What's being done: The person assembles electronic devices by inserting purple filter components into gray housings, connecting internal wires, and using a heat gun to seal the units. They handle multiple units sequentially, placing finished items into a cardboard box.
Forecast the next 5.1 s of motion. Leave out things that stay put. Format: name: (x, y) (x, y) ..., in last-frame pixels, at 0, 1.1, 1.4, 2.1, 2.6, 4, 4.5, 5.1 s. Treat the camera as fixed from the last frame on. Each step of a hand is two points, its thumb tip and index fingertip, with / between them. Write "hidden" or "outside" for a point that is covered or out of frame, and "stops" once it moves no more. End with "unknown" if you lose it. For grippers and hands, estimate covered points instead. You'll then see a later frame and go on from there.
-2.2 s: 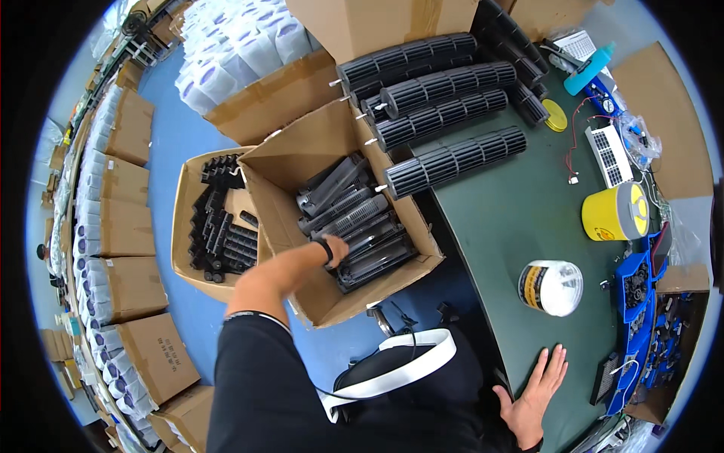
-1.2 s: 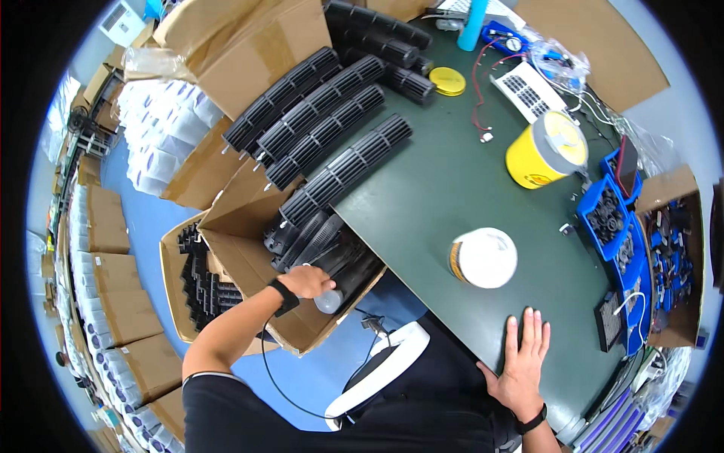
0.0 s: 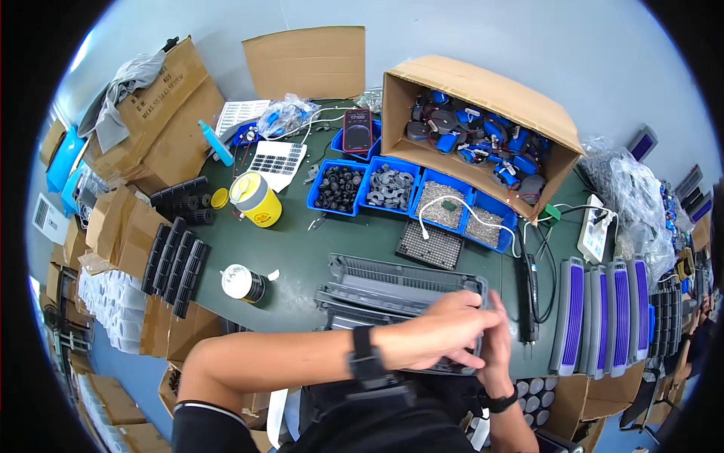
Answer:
gray plastic fan housing: (405, 281) (419, 279) (421, 281) (425, 291) (417, 291) (425, 294) stops
gray plastic fan housing: (398, 319) (411, 328) (420, 328) (420, 335) (407, 340) (412, 339) stops
black cylindrical fan rotor: (191, 279) (191, 278) (200, 273) (176, 248) (303, 303) (387, 289) (391, 288) (395, 289)
black cylindrical fan rotor: (169, 255) (169, 255) (169, 255) (165, 248) (291, 307) (405, 341) stops
left hand: (506, 310)/(489, 314) (177, 285)/(171, 275) (186, 287)/(170, 270) (171, 276)/(153, 263) (254, 322)/(249, 284) (380, 296)/(373, 271) (388, 293)/(380, 269) (386, 293)/(380, 273)
right hand: (504, 320)/(487, 292) (480, 333)/(501, 296) (486, 325)/(494, 304) (491, 324)/(496, 307) (477, 334)/(489, 304) (451, 339)/(480, 286) stops

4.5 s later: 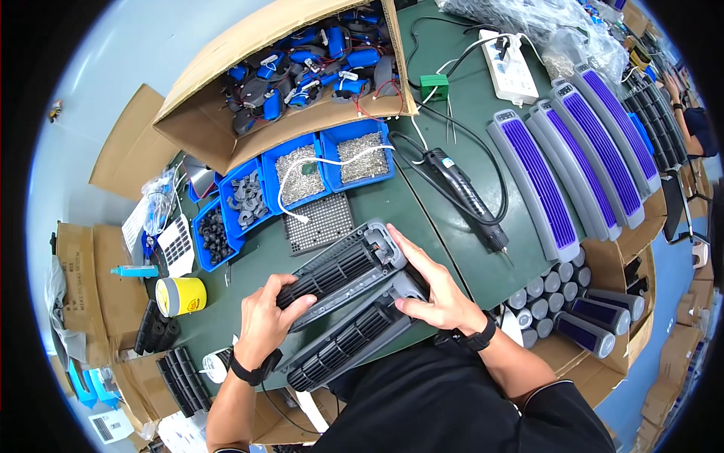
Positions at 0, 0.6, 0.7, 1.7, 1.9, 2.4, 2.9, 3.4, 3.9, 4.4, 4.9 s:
gray plastic fan housing: (342, 277) (345, 274) (344, 273) (322, 269) (323, 268) (325, 270) (323, 272) (324, 275) (319, 276) (318, 276) (327, 277)
gray plastic fan housing: (353, 335) (351, 333) (350, 333) (334, 323) (335, 322) (337, 320) (336, 318) (341, 321) (342, 319) (335, 323) (347, 324)
black cylindrical fan rotor: (328, 277) (333, 274) (333, 274) (315, 270) (314, 270) (315, 272) (313, 274) (316, 278) (310, 279) (310, 278) (316, 280)
black cylindrical fan rotor: (343, 345) (337, 340) (334, 341) (317, 328) (321, 328) (329, 326) (331, 323) (337, 320) (336, 320) (311, 328) (323, 327)
left hand: (312, 299)/(291, 282) (313, 297)/(296, 283) (314, 297)/(297, 282) (309, 350)/(290, 325) (313, 355)/(294, 330) (312, 351)/(293, 328) (311, 349)/(292, 327) (322, 341)/(304, 321) (328, 342)/(308, 322) (273, 312)/(241, 297) (285, 308)/(263, 296)
right hand: (403, 306)/(395, 232) (404, 308)/(395, 231) (404, 309)/(396, 231) (386, 294)/(397, 223) (386, 292)/(392, 221) (385, 294)/(386, 222) (375, 296)/(386, 223) (404, 305)/(392, 222) (392, 289)/(388, 224) (397, 268)/(395, 221) (402, 268)/(402, 219)

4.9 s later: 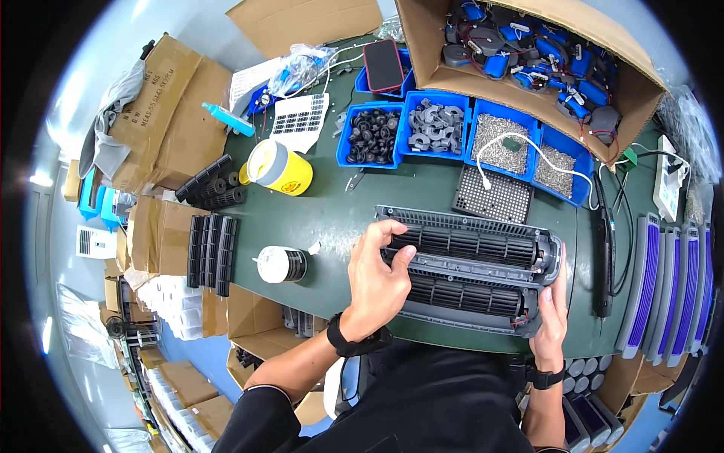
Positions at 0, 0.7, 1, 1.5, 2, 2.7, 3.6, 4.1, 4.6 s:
gray plastic fan housing: (467, 248) (464, 244) (490, 237) stops
gray plastic fan housing: (457, 301) (458, 304) (474, 294) (477, 291) (476, 292) (476, 291) (478, 295) stops
black cylindrical fan rotor: (460, 245) (461, 242) (490, 233) (493, 234) stops
black cylindrical fan rotor: (452, 294) (459, 299) (475, 288) (481, 288) (478, 288) (478, 289) (481, 292) stops
left hand: (407, 250)/(396, 226) (351, 249)/(370, 217) (380, 230)/(395, 203) (379, 146)/(379, 124) (385, 137)/(383, 126) (374, 134)/(376, 118) (378, 272)/(385, 254) (396, 284)/(393, 268) (401, 282)/(398, 269)
right hand: (548, 285)/(559, 243) (545, 301)/(571, 244) (563, 303)/(586, 249) (560, 300)/(582, 245) (559, 302)/(580, 248) (558, 301)/(577, 247) (570, 297)/(583, 253) (572, 292)/(581, 253) (573, 291)/(582, 252)

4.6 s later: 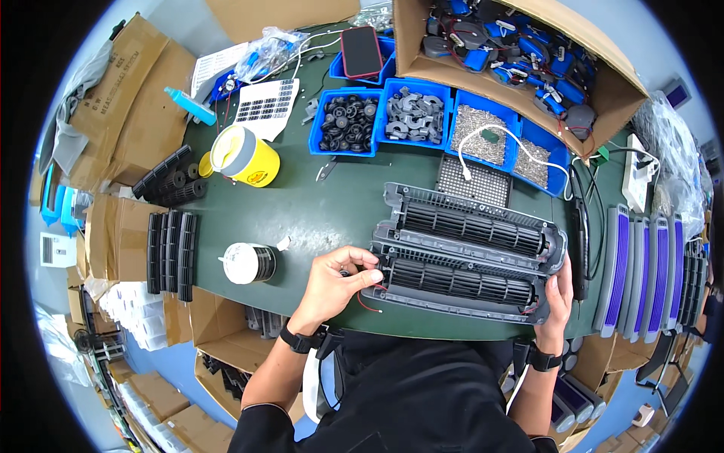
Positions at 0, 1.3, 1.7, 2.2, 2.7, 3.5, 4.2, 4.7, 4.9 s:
left hand: (379, 276)/(375, 262) (381, 265)/(379, 254) (348, 226)/(344, 206) (378, 214)/(378, 196) (387, 221)/(387, 207) (385, 217)/(387, 207) (391, 215)/(389, 197) (383, 210)/(381, 188) (400, 143)/(406, 118)
right hand: (553, 277)/(557, 241) (538, 289)/(556, 241) stops

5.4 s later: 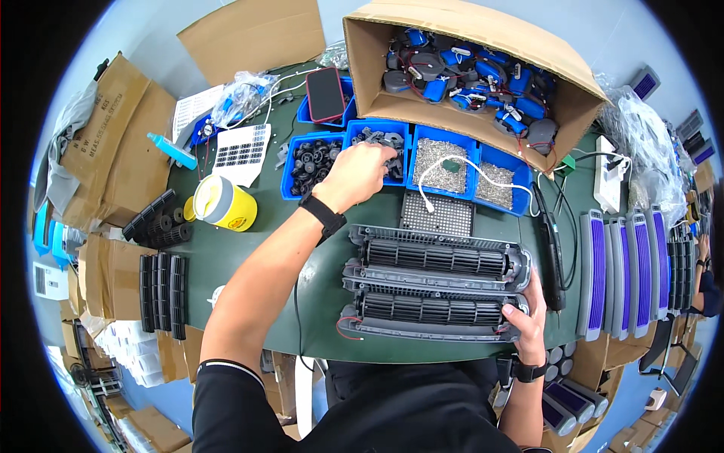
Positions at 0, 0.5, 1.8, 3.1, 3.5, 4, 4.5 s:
left hand: (384, 169)/(389, 156) (386, 169)/(392, 156) (360, 246)/(344, 251) (323, 292)/(330, 265) (328, 301)/(331, 279) (353, 309)/(339, 270) (359, 300)/(344, 257)

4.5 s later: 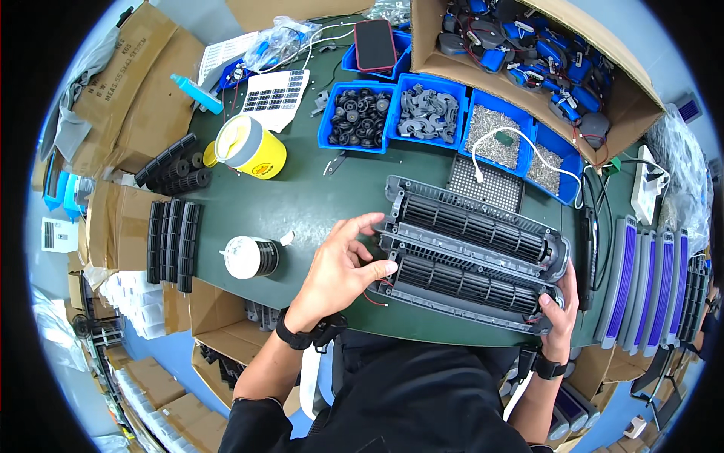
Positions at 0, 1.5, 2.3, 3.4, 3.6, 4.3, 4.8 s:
black cylindrical fan rotor: (473, 226) (476, 228) (478, 229) (474, 241) (473, 240) stops
black cylindrical fan rotor: (466, 284) (472, 289) (470, 284) (475, 299) stops
black corded electric screwdriver: (588, 258) (588, 258) (588, 258) (488, 108) (479, 103) (471, 109) (477, 120)
left hand: (391, 266)/(380, 218) (400, 218)/(389, 183) (458, 266)/(479, 252) (488, 293)/(487, 284) (489, 291)/(489, 282) (491, 287)/(490, 278) (492, 282)/(495, 271)
right hand: (545, 298)/(560, 251) (547, 297)/(560, 254) (573, 257)/(599, 235) (455, 144)/(473, 125) (459, 141)/(474, 125) (442, 151)/(458, 131) (440, 160)/(459, 131)

